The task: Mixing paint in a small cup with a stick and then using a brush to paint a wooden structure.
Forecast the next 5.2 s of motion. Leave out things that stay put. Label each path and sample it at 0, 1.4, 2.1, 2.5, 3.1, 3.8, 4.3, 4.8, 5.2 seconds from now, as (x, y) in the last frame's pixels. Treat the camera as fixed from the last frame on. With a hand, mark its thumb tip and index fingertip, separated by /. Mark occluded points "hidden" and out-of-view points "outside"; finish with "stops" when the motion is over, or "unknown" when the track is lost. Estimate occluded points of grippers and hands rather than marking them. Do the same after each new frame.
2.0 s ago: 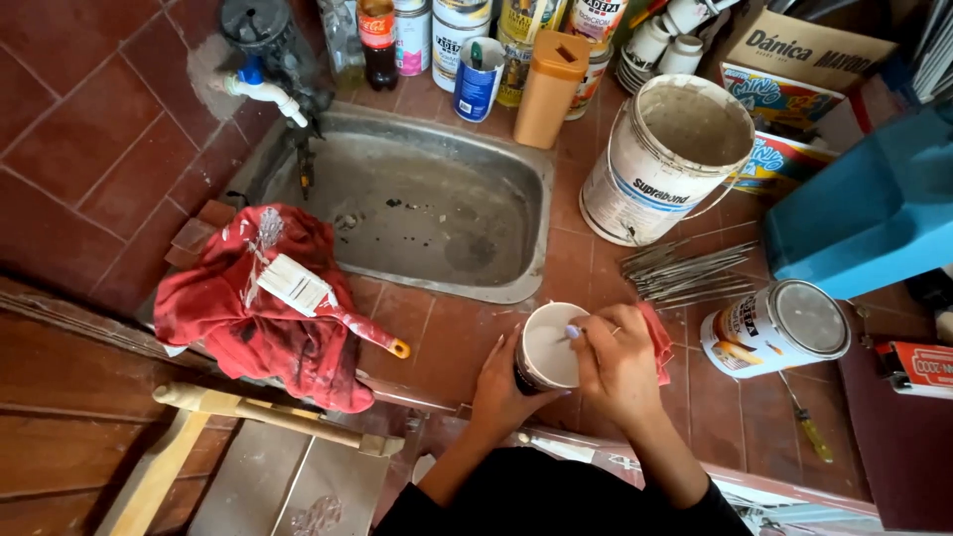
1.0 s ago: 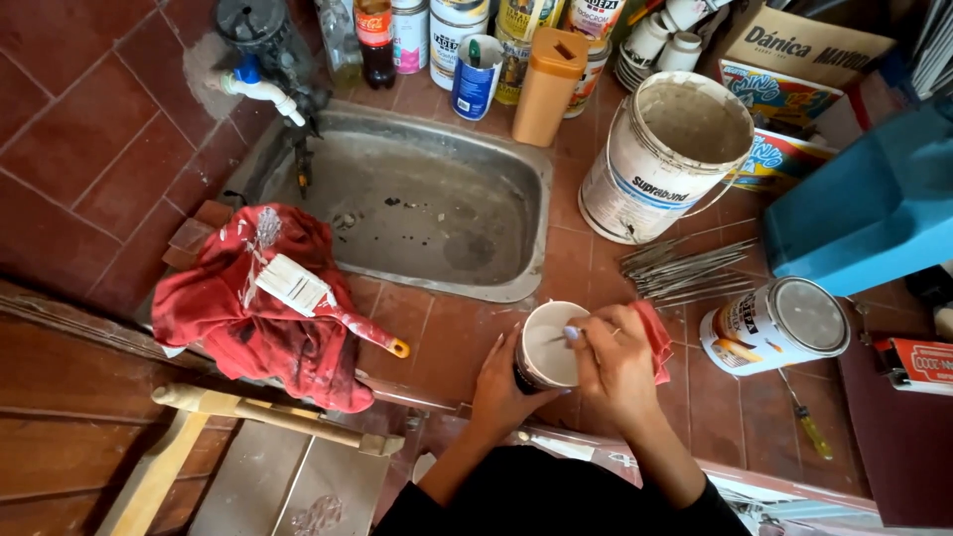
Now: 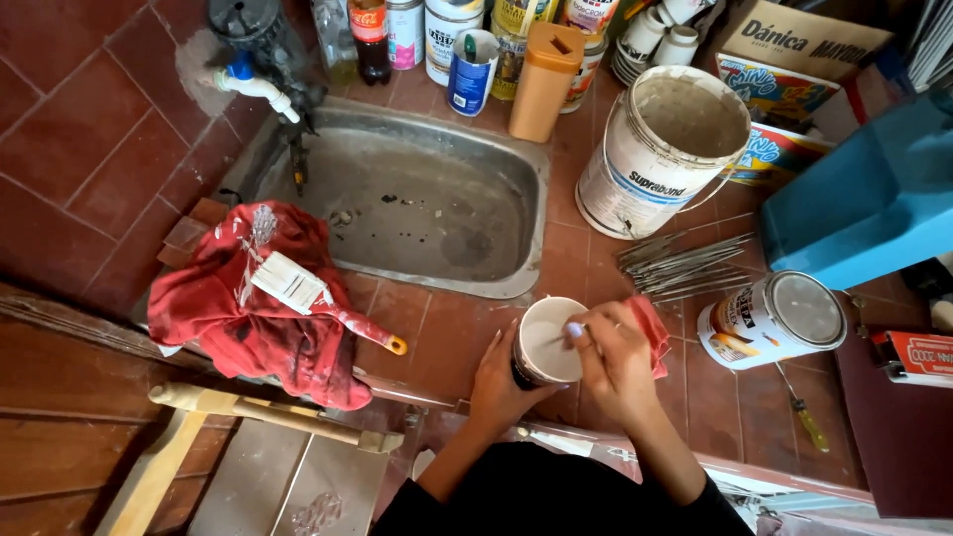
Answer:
thin stirring stick: (564, 337) (644, 333) (580, 333) (575, 325) (586, 327) (562, 335) (559, 326) (571, 330) (605, 325)
right hand: (576, 328)/(569, 340) (693, 333)/(663, 334) (591, 315)/(596, 338) (586, 316)/(589, 334) (596, 314)/(600, 335) (570, 318)/(574, 339) (567, 320)/(560, 328) (578, 315)/(575, 328) (629, 321)/(615, 323)

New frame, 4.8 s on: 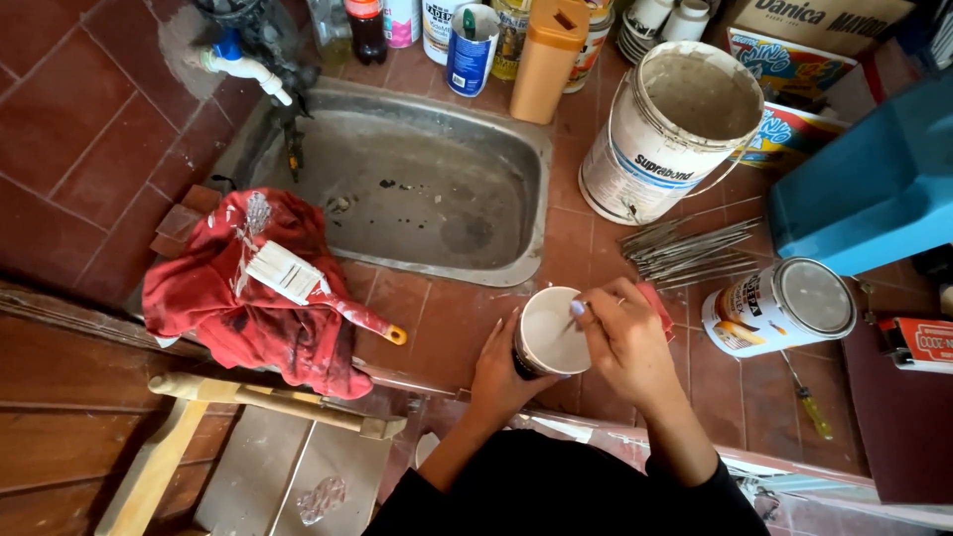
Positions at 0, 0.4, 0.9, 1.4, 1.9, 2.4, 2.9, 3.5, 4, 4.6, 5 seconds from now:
thin stirring stick: (572, 320) (607, 316) (571, 328) (562, 318) (577, 321) (561, 316) (573, 322) (562, 329) (565, 320) (575, 323) (573, 297)
right hand: (579, 306)/(576, 318) (632, 312)/(617, 314) (580, 308)/(583, 335) (573, 310)/(569, 324) (583, 306)/(586, 321) (571, 308)/(573, 326) (575, 312)/(575, 318) (561, 319)/(564, 333) (571, 319)/(567, 311) (576, 310)/(580, 317) (576, 301)/(581, 303)

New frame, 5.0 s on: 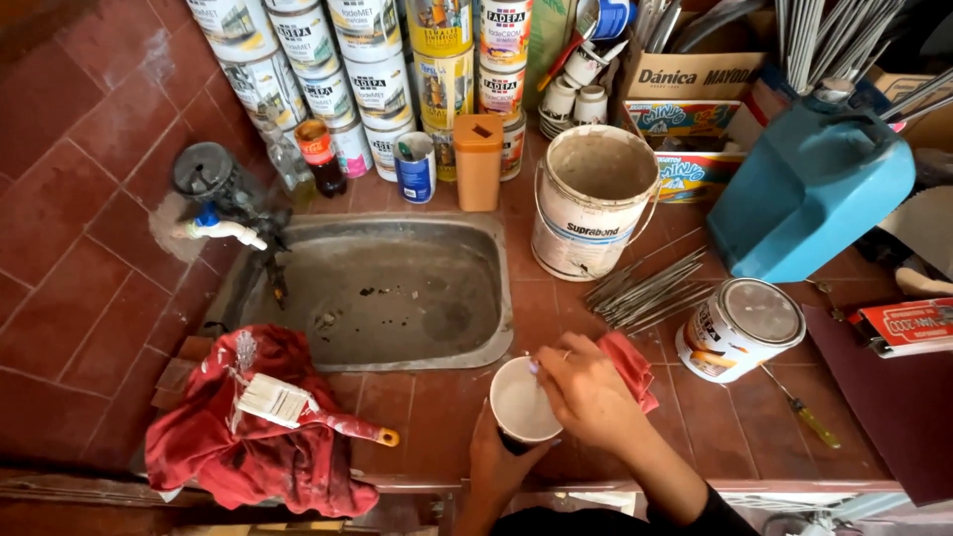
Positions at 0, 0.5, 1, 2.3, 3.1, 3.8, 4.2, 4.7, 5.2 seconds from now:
thin stirring stick: (533, 366) (524, 400) (535, 377) (534, 381) (521, 399) (524, 407) (535, 394) (520, 394) (535, 396)
right hand: (536, 370)/(543, 371) (525, 390)/(536, 405) (537, 371)/(543, 373) (535, 372)/(543, 378) (521, 391)/(530, 401) (525, 395)/(532, 405) (533, 380)/(540, 386) (531, 389)/(525, 392) (539, 384)/(538, 383)

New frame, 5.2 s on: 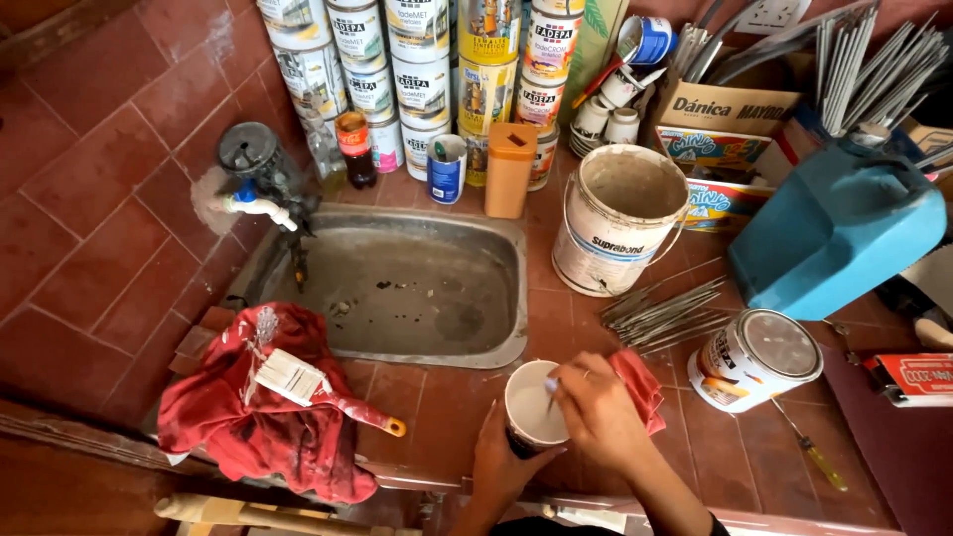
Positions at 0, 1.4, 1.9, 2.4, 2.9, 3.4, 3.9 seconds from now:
thin stirring stick: (549, 399) (550, 389) (545, 410) (551, 392) (558, 405) (573, 386) (560, 409)
right hand: (555, 387)/(553, 387) (555, 384)/(559, 385) (555, 405)/(551, 407) (564, 391)/(556, 385) (562, 390)/(563, 394) (590, 381)/(578, 380) (563, 395)/(562, 397)

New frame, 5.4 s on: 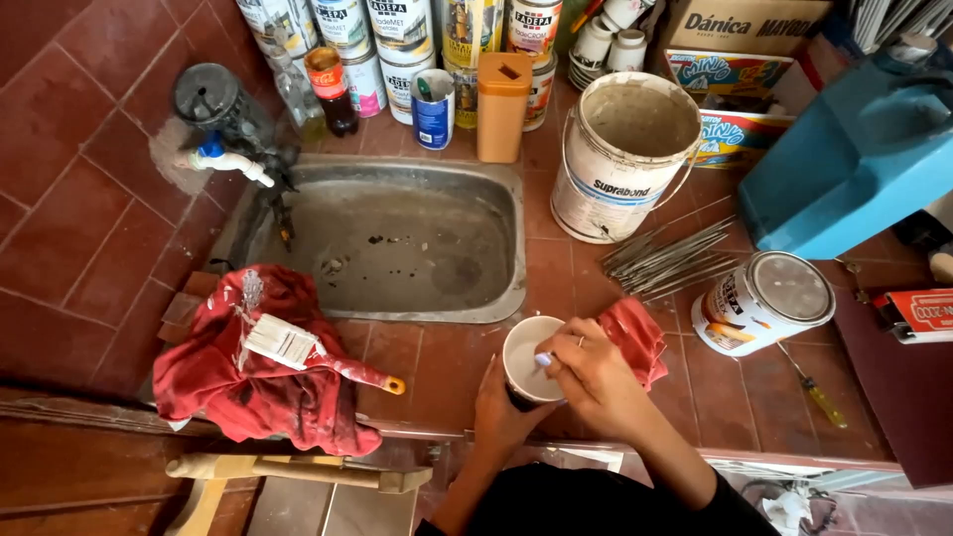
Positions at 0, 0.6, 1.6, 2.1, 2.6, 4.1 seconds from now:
thin stirring stick: (538, 368) (537, 370) (550, 366) (540, 361) (551, 347) (607, 326)
right hand: (545, 359)/(541, 363) (546, 363)/(541, 366) (554, 355)/(551, 355) (549, 358)/(544, 358) (560, 341)/(557, 348) (662, 296)/(643, 301)

